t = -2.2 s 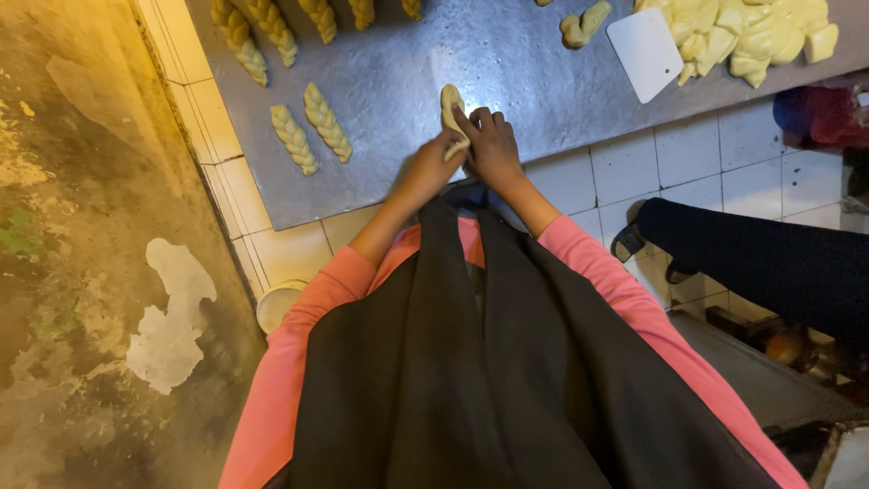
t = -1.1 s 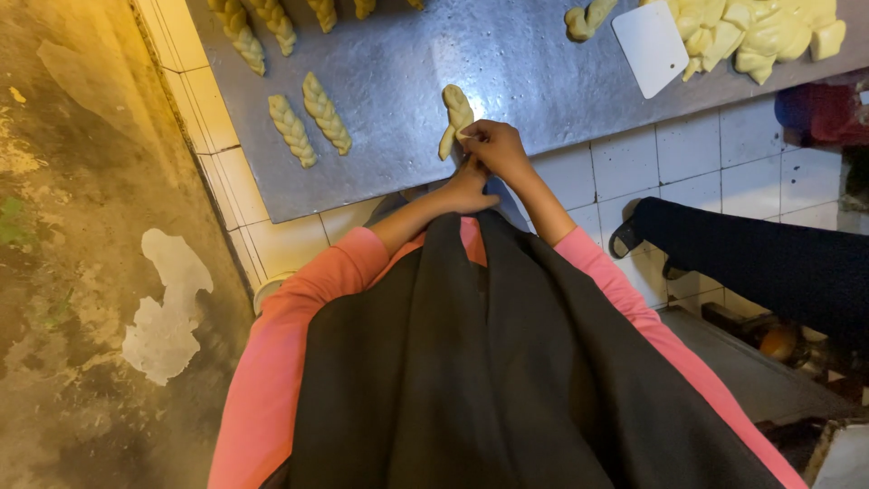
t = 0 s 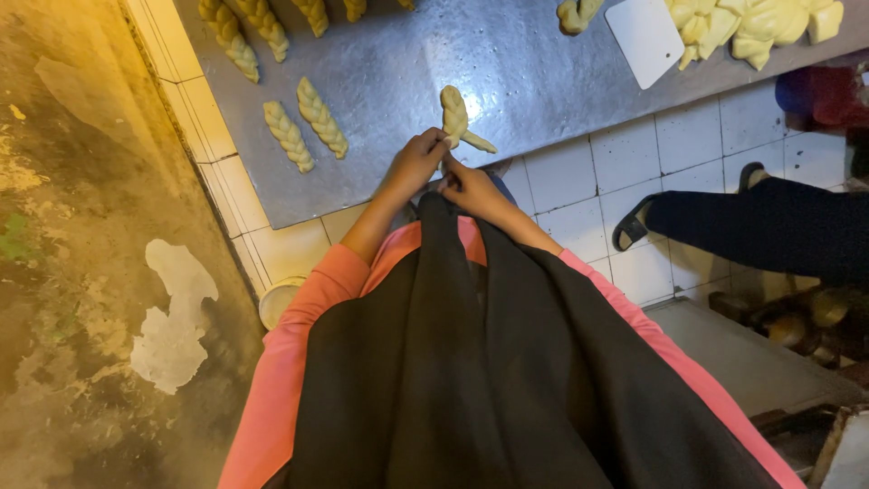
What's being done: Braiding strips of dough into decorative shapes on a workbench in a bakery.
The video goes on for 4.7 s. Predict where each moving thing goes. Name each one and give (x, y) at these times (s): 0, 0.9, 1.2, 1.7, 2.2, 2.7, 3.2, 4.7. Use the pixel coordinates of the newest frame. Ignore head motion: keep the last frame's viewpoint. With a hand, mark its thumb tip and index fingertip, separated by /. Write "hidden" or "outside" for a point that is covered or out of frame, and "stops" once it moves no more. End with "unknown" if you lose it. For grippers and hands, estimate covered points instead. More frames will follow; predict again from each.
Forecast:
left hand: (448, 141)/(448, 142) (454, 177)/(459, 164) (437, 161)/(434, 150) (462, 161)/(461, 151) (463, 180)/(470, 162) (456, 174)/(458, 161) (464, 162)/(463, 153) (449, 153)/(450, 143)
right hand: (445, 186)/(441, 170) (463, 144)/(470, 148) (458, 160)/(463, 154) (471, 162)/(470, 157) (482, 146)/(484, 147) (474, 161)/(477, 154) (469, 175)/(470, 161) (471, 178)/(468, 167)

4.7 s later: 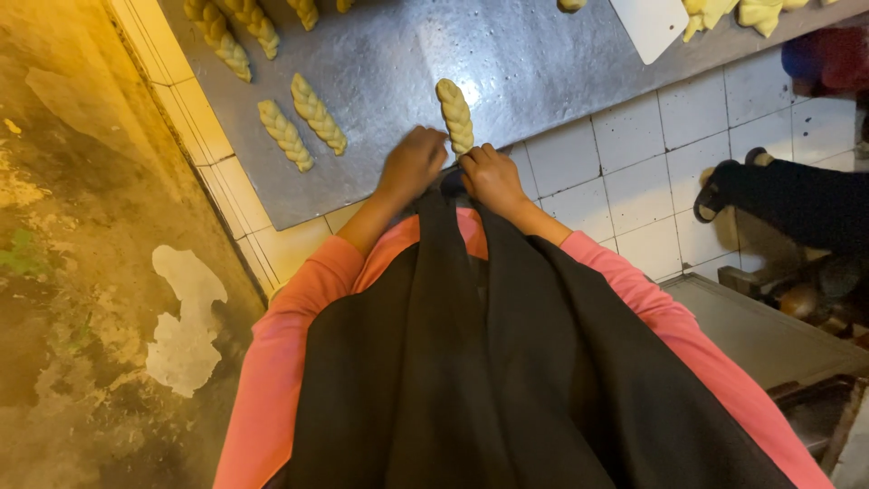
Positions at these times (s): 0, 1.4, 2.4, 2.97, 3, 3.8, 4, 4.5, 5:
braided dough: (456, 117) (287, 84) (260, 123) stops
dough strand: (570, 4) (570, 4) (491, 53) hidden hidden hidden hidden hidden (434, 117)
left hand: (442, 149)/(442, 139) (285, 45)/(275, 28) (253, 87)/(254, 75) (318, 135)/(322, 121) (319, 138)/(324, 123) (342, 131)/(347, 119) (397, 112)/(379, 70) (442, 79)/(436, 25) (436, 159)/(428, 100)
right hand: (466, 173)/(462, 162) (331, 118)/(337, 96) (490, 63)/(497, 47) (353, 48)/outside (351, 44)/outside (351, 65)/outside (372, 85)/(385, 25) (396, 119)/(410, 39) (429, 168)/(442, 109)

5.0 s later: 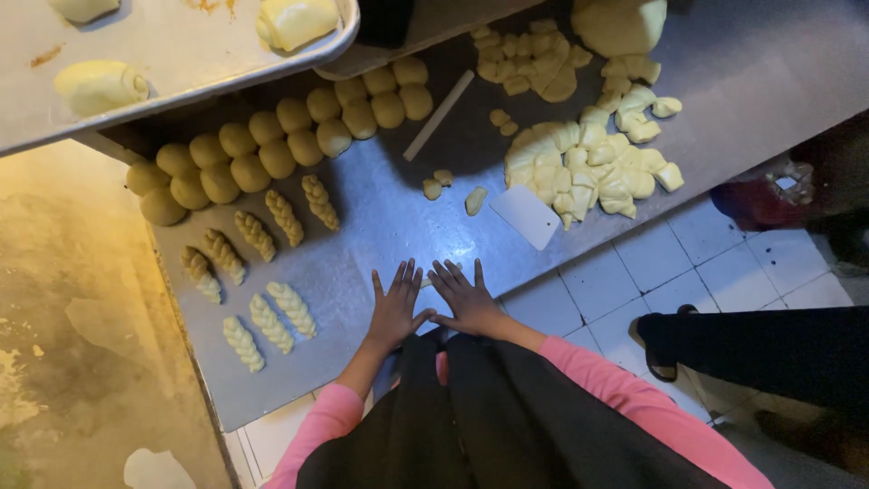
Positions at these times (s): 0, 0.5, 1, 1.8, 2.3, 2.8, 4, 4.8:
dough strand: (426, 281) (427, 294) (436, 302) (441, 292) (431, 288) (400, 276) (405, 274) (419, 285)
left hand: (435, 310)/(419, 269) (430, 305)/(411, 276) (434, 307)/(432, 277) (436, 320)/(426, 291) (412, 313)/(404, 291) (402, 311)/(397, 310) (404, 343)/(401, 333) (399, 360)/(397, 335)
right hand: (431, 319)/(430, 272) (428, 295)/(428, 263) (439, 292)/(431, 265) (454, 296)/(450, 267) (466, 282)/(456, 268) (404, 242)/(398, 239) (418, 263)/(405, 244) (479, 217)/(475, 218)

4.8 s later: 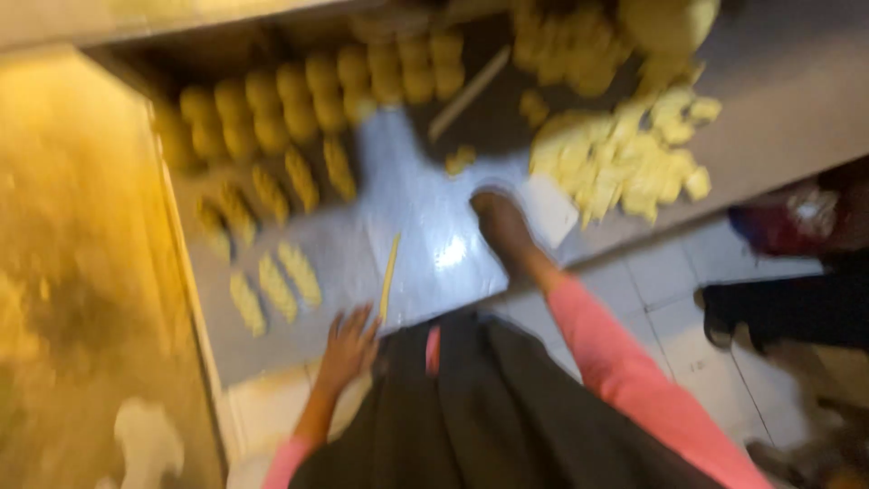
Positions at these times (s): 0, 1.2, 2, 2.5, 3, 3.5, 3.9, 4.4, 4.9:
dough strand: (481, 202) hidden hidden (492, 238) (496, 241) (493, 240) (479, 234) (432, 252) (423, 258)
left hand: (376, 340)/(378, 315) (474, 275)/(480, 248) (490, 269)/(488, 234) (482, 233)/(489, 204) (474, 284)/(473, 250) (485, 225)/(484, 197) (447, 238)/(447, 235) (419, 226)/(416, 225) (418, 238)/(413, 230)
right hand: (480, 206)/(476, 206) (452, 257)/(458, 219) (463, 290)/(482, 239) (464, 263)/(490, 211) (494, 278)/(502, 244) (493, 248)/(504, 220) (501, 237)/(504, 236) (443, 283)/(451, 275) (448, 234)/(454, 226)

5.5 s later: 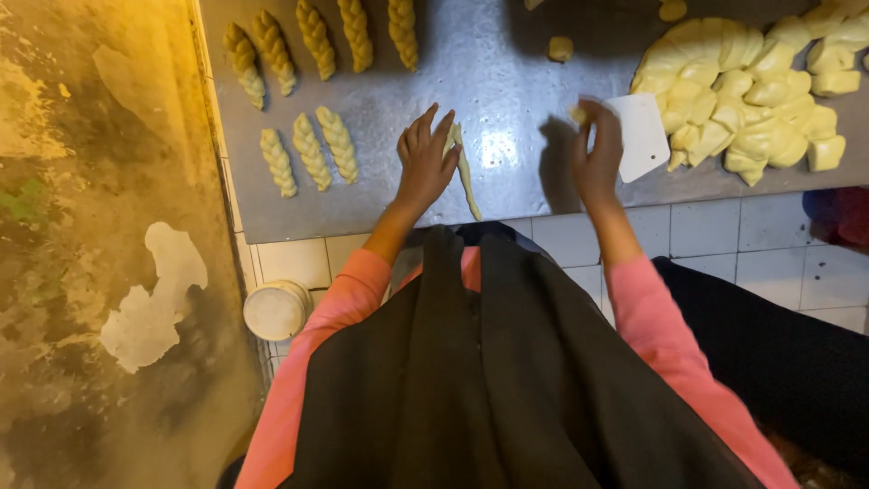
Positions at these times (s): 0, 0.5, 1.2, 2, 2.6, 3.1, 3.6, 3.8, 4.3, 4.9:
dough strand: (440, 183) (440, 183) (440, 183) (440, 183) (440, 183) (440, 183) (440, 183) (440, 183) (440, 183) (386, 147)
dough strand: (466, 177) (466, 177) (466, 177) (466, 177) (466, 177) (466, 177) (466, 177) (466, 177) (466, 177) (449, 171)
dough strand: (580, 115) hidden hidden (516, 185) (540, 179) (531, 201) (457, 180) (450, 175) (455, 187) (455, 187)
left hand: (459, 150)/(451, 115) (447, 154)/(448, 124) (525, 199)/(538, 165) (544, 225)/(548, 177) (542, 197)/(552, 151) (498, 209)/(507, 185) (450, 225)/(450, 216) (450, 224)/(448, 219) (431, 223)/(433, 201) (404, 144)/(399, 142)
right hand: (581, 126)/(582, 103) (508, 97)/(540, 56) (506, 209)/(535, 163) (510, 215)/(542, 173) (524, 208)/(565, 174) (574, 222)/(583, 212) (478, 151)/(473, 148) (449, 143)/(460, 133) (445, 136)/(477, 125) (473, 165)/(474, 171)

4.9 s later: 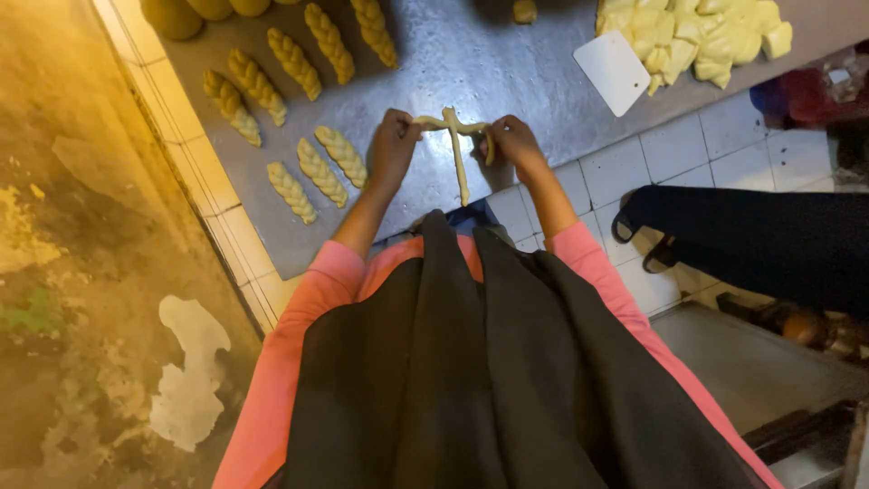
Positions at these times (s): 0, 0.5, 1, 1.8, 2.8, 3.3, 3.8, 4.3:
braided dough: hidden (422, 148) (434, 152) (448, 154) (443, 155) (443, 150) stops
left hand: (420, 124)/(414, 124) (409, 118)/(403, 115) (432, 174)/(427, 165) (438, 160)/(446, 134) (459, 180)/(460, 170) (438, 181)/(427, 166) (449, 181)/(445, 173) (455, 203)/(454, 187)
right hand: (489, 126)/(490, 132) (408, 172)/(410, 173) (469, 147)/(461, 157) (455, 163)/(452, 164) (471, 149)/(472, 152) (453, 167)/(450, 160) (463, 187)/(463, 170) (459, 167)/(462, 168)

